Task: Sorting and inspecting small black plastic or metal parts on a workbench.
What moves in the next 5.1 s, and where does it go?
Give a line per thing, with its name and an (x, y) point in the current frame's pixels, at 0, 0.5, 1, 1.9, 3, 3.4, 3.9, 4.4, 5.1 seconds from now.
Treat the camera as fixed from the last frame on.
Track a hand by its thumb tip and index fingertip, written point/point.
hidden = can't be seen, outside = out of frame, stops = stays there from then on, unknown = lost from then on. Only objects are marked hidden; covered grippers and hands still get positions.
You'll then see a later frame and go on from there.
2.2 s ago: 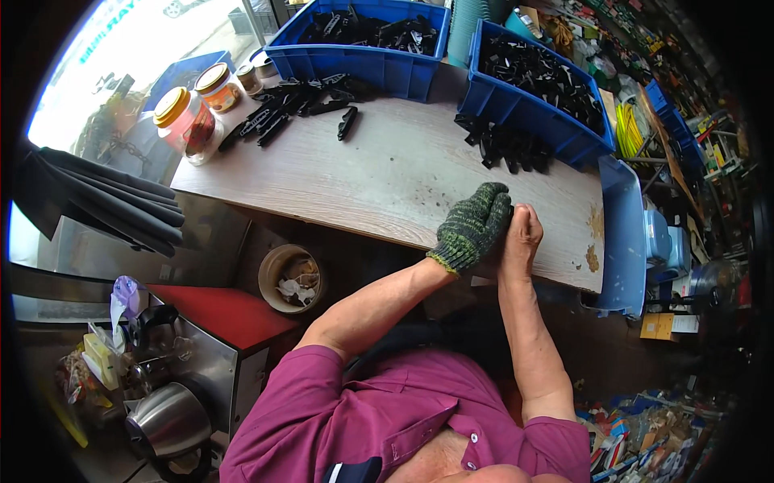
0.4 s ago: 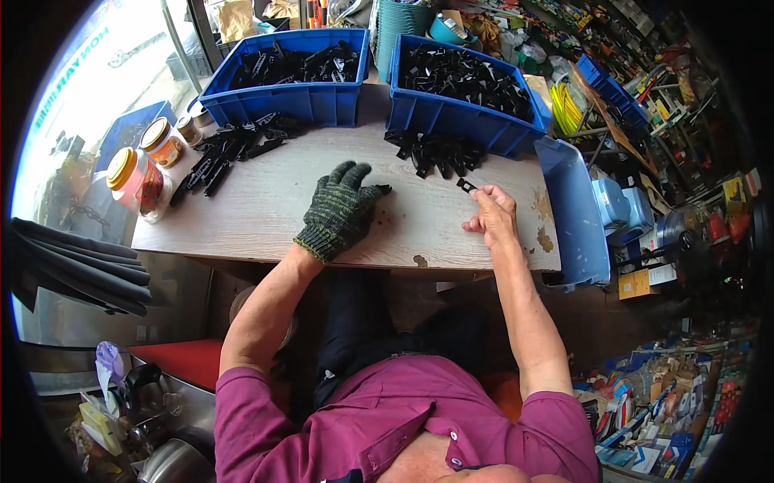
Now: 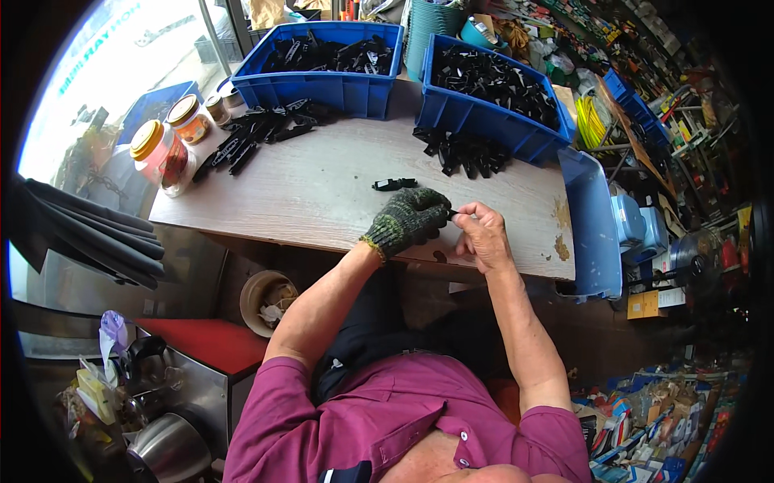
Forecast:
long black plastic part: (394, 184) (394, 184) (437, 215) (466, 224) hidden hidden hidden hidden hidden
small black clip: (452, 214) (460, 213) (467, 211) (475, 221) hidden hidden hidden hidden hidden
long black plastic part: hidden hidden hidden hidden (385, 165) (385, 164) (389, 169) (376, 172) (418, 197)
small black clip: hidden hidden hidden hidden hidden hidden (500, 172) (486, 184) (461, 204)
left hand: (445, 216)/(447, 211) (443, 232)/(450, 214) (429, 219)/(427, 208) (441, 212)/(438, 193) (381, 168)/(380, 163) (381, 170)/(375, 167) (387, 170)/(382, 157) (425, 218)/(433, 207) (410, 205)/(407, 193)
right hand: (456, 215)/(455, 215) (459, 204)/(454, 218) (476, 202)/(469, 220) (485, 211)/(480, 226) (501, 151)/(506, 158) (494, 155)/(503, 155) (500, 164)/(498, 171) (436, 211)/(432, 215) (474, 197)/(457, 205)

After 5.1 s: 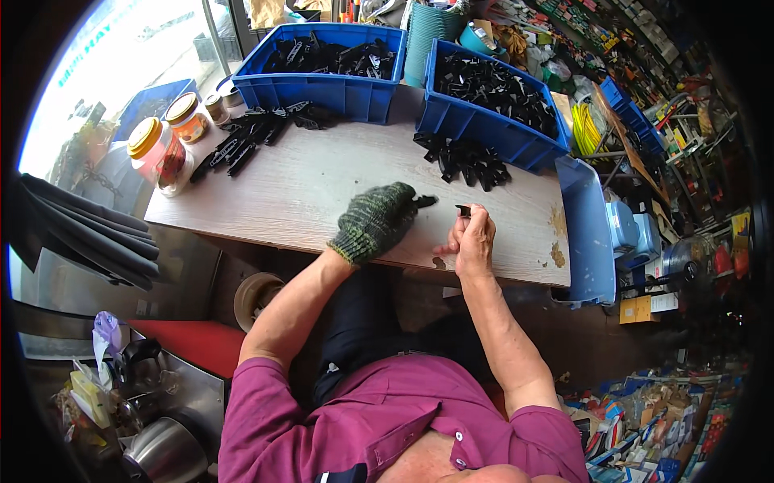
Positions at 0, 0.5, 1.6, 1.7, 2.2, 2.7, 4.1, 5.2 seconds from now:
long black plastic part: (422, 202) (457, 217) hidden hidden hidden hidden hidden hidden
long black plastic part: hidden hidden (396, 142) (424, 154) (424, 154) (424, 154) (435, 189) (477, 211)
long black plastic part: hidden hidden (365, 147) (371, 147) (389, 160) (389, 161) (376, 161) (376, 161)
small black clip: hidden hidden hidden hidden hidden (485, 182) (472, 204) (486, 214)
left hand: (414, 209)/(411, 198) (447, 214)/(447, 198) (352, 150)/(360, 137) (363, 148)/(368, 136) (388, 163)/(388, 151) (386, 162)/(381, 151) (421, 200)/(425, 184) (476, 218)/(474, 202)
right hand: (476, 203)/(459, 211) (477, 207)/(465, 216) (516, 180)/(517, 187) (508, 175)/(510, 183) (498, 173)/(501, 180) (481, 181)/(490, 185) (482, 198)/(474, 215) (493, 207)/(488, 220)

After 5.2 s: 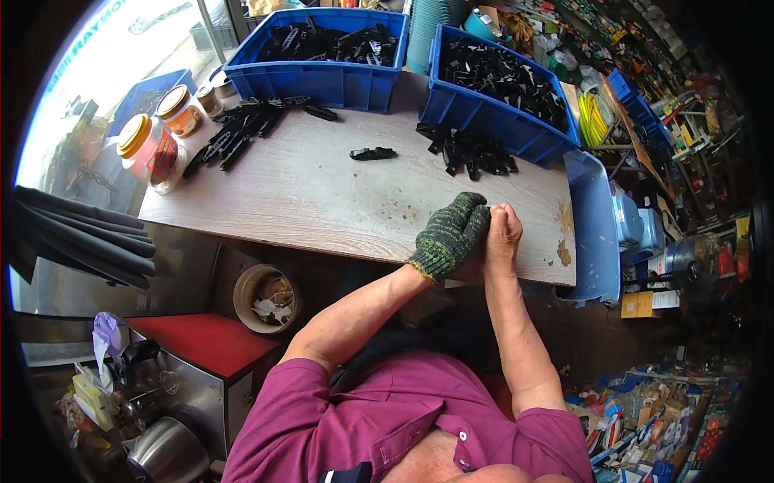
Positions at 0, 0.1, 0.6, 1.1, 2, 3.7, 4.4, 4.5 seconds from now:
small black clip: hidden hidden hidden (473, 166) (446, 196) hidden hidden hidden
long black plastic part: (321, 112) (321, 112) (321, 112) (321, 112) (321, 112) (321, 112) (335, 119) (337, 120)
left hand: (477, 213)/(475, 196) (466, 206)/(463, 188) (396, 177)/(398, 168) (406, 170)/(404, 159) (440, 188)/(438, 177) (464, 212)/(465, 190) (337, 132)/(330, 124) (340, 135)/(336, 126)
right hand: (496, 201)/(491, 215) (498, 201)/(490, 214) (516, 176)/(516, 186) (470, 170)/(480, 178) (449, 202)/(444, 208) (480, 205)/(472, 218) (558, 189)/(553, 196) (542, 180)/(539, 187)

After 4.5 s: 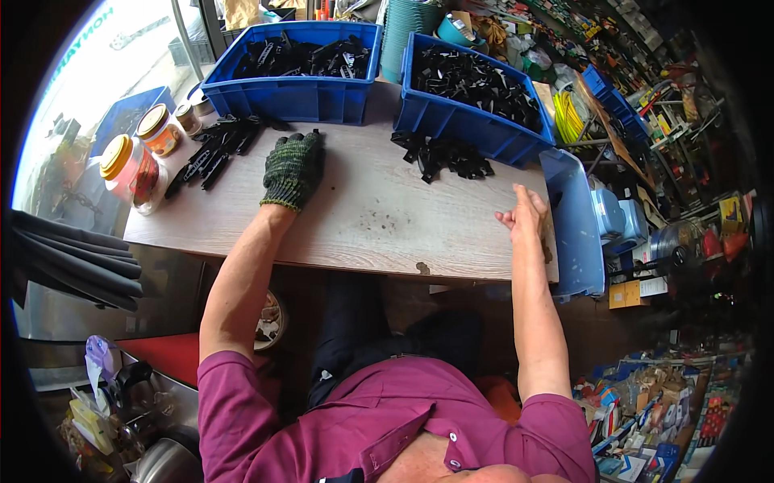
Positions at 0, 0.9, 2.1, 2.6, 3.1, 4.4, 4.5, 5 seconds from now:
long black plastic part: (316, 134) (341, 154) (344, 157) (437, 217) (444, 217) (432, 214) (432, 213) (447, 210)
small black clip: hidden (491, 179) (437, 206) (449, 208) (450, 206) (445, 211) (445, 210) (460, 209)
left hand: (319, 149)/(315, 140) (343, 152)/(331, 141) (342, 164)/(333, 163) (419, 216)/(420, 209) (428, 210)/(431, 202) (225, 162)/(207, 149) (225, 166)/(209, 151) (317, 173)/(323, 157)
right hand: (521, 182)/(519, 189) (498, 172)/(495, 178) (446, 196)/(443, 210) (462, 198)/(452, 215) (461, 205)/(455, 218) (456, 204)/(452, 217) (456, 204)/(452, 216) (469, 201)/(464, 219)

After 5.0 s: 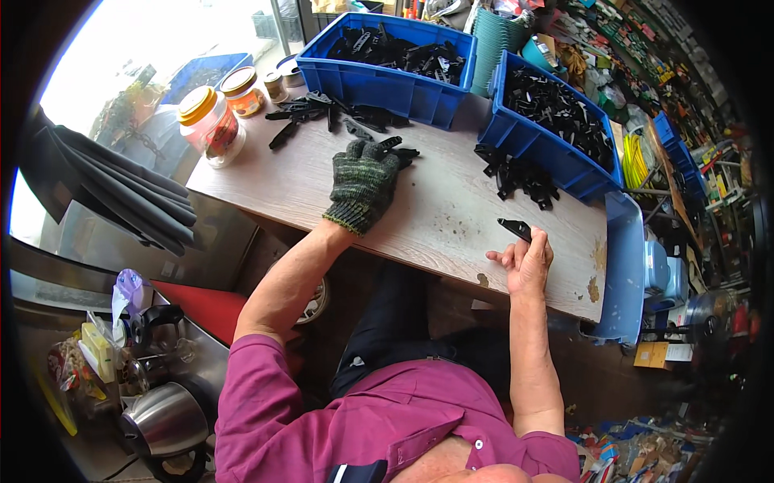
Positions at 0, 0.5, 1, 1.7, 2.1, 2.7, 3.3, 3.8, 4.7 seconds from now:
long black plastic part: (405, 155) (426, 175) (453, 188) (447, 189) (447, 189) (510, 242) (562, 239) (592, 237) hidden
small black clip: hidden hidden (540, 203) (512, 217) (509, 232) (524, 230) (570, 236) (598, 240) hidden
long black plastic part: hidden (397, 154) (397, 154) (397, 154) (397, 154) (397, 154) (397, 154) (416, 162) (449, 175)
left hand: (398, 166)/(407, 152) (433, 202)/(428, 190) (444, 194)/(438, 185) (501, 229)/(501, 217) (496, 229)/(496, 207) (497, 241)/(498, 231) (517, 237)/(516, 218) (417, 164)/(405, 157) (435, 176)/(430, 170)
right hand: (535, 224)/(527, 240) (597, 225)/(591, 233) (544, 199)/(545, 207) (515, 221)/(511, 226) (520, 220)/(515, 236) (539, 224)/(524, 234) (532, 230)/(525, 245) (607, 232)/(597, 235) (550, 190)/(554, 195)

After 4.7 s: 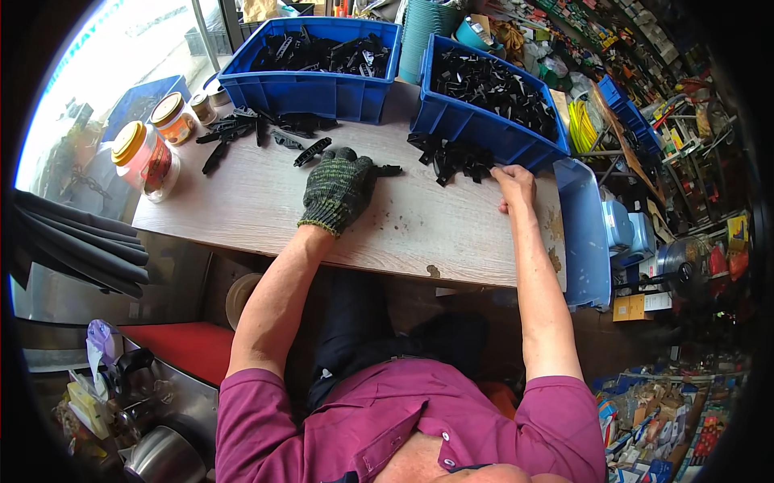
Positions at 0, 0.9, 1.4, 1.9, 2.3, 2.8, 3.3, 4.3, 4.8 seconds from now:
long black plastic part: (385, 170) (381, 172) (427, 201) (454, 218) (510, 203) (564, 190) hidden hidden hidden
small black clip: (493, 170) (445, 210) (462, 209) (461, 213) hidden hidden hidden hidden hidden
long black plastic part: (312, 151) (312, 151) (312, 151) (312, 151) (312, 151) (359, 159) (370, 164) stops
left hand: (371, 174)/(366, 168) (435, 225)/(434, 209) (413, 206)/(413, 195) (445, 217)/(443, 206) (456, 221)/(453, 202) (353, 168)/(355, 158) (369, 169)/(363, 163) stops
right hand: (495, 169)/(500, 172) (447, 202)/(447, 219) (470, 200)/(463, 215) (473, 208)/(462, 217) (480, 208)/(473, 223) (533, 187)/(529, 195) (484, 168)/(487, 171) (485, 186)/(489, 189) (490, 188)/(497, 199)

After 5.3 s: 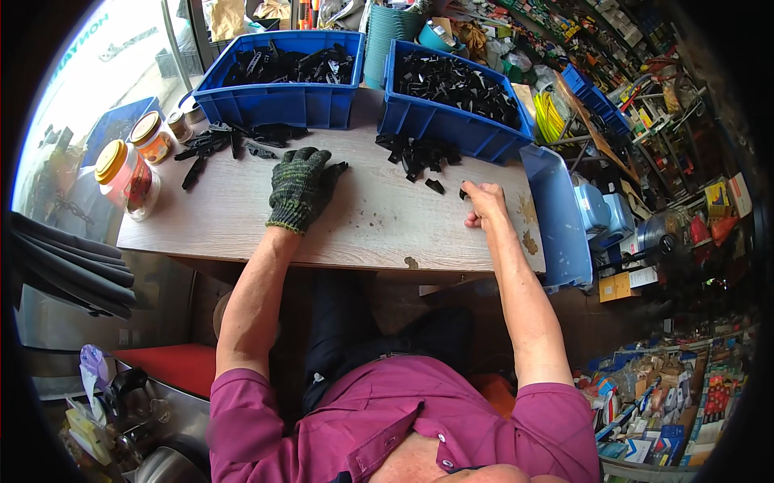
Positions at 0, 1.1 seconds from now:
small black clip: (463, 193) (420, 209)
right hand: (461, 182)/(467, 191) (425, 196)/(424, 215)

